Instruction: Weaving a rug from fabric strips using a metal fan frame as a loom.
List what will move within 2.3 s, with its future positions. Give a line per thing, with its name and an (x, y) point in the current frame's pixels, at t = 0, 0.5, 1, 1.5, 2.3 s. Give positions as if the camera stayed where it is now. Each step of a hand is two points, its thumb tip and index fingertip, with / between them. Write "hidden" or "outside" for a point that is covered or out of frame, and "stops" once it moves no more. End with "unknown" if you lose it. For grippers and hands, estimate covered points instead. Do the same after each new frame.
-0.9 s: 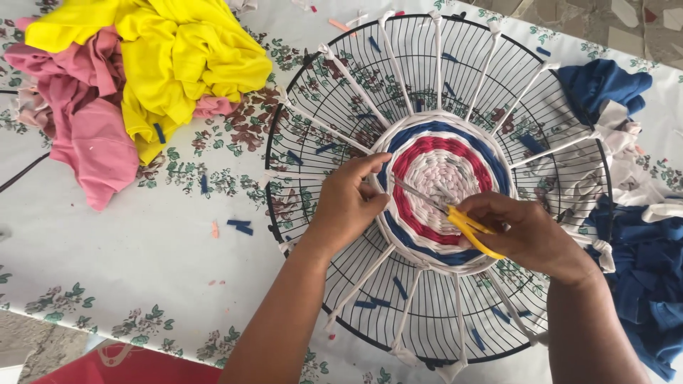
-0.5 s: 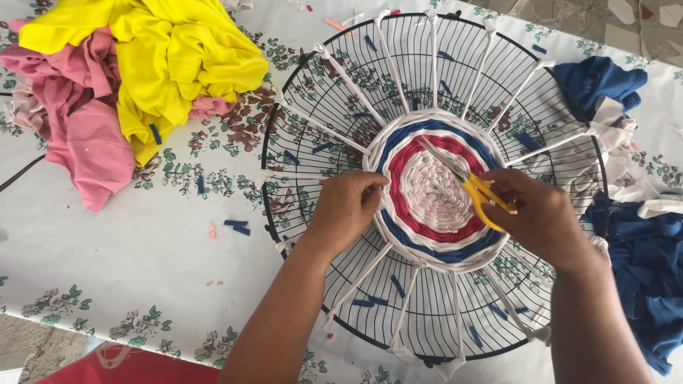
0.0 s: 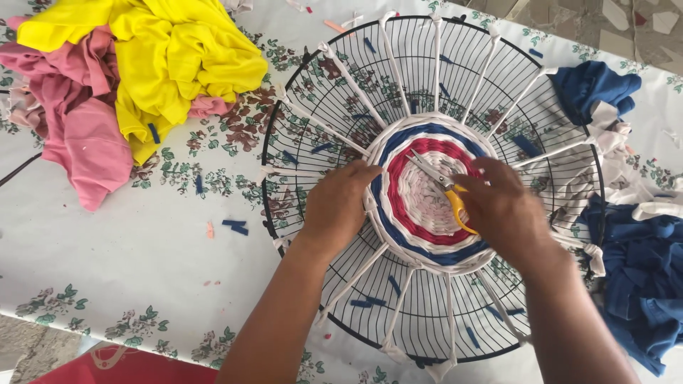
left hand: (362, 194)/(378, 171) (361, 196)/(369, 186) (379, 196)/(376, 190) (366, 169)/(372, 169) (375, 170)/(370, 160)
right hand: (466, 195)/(455, 179) (380, 206)/(372, 206) (391, 191)/(383, 187) (386, 173)/(389, 170) (383, 167)/(383, 165)

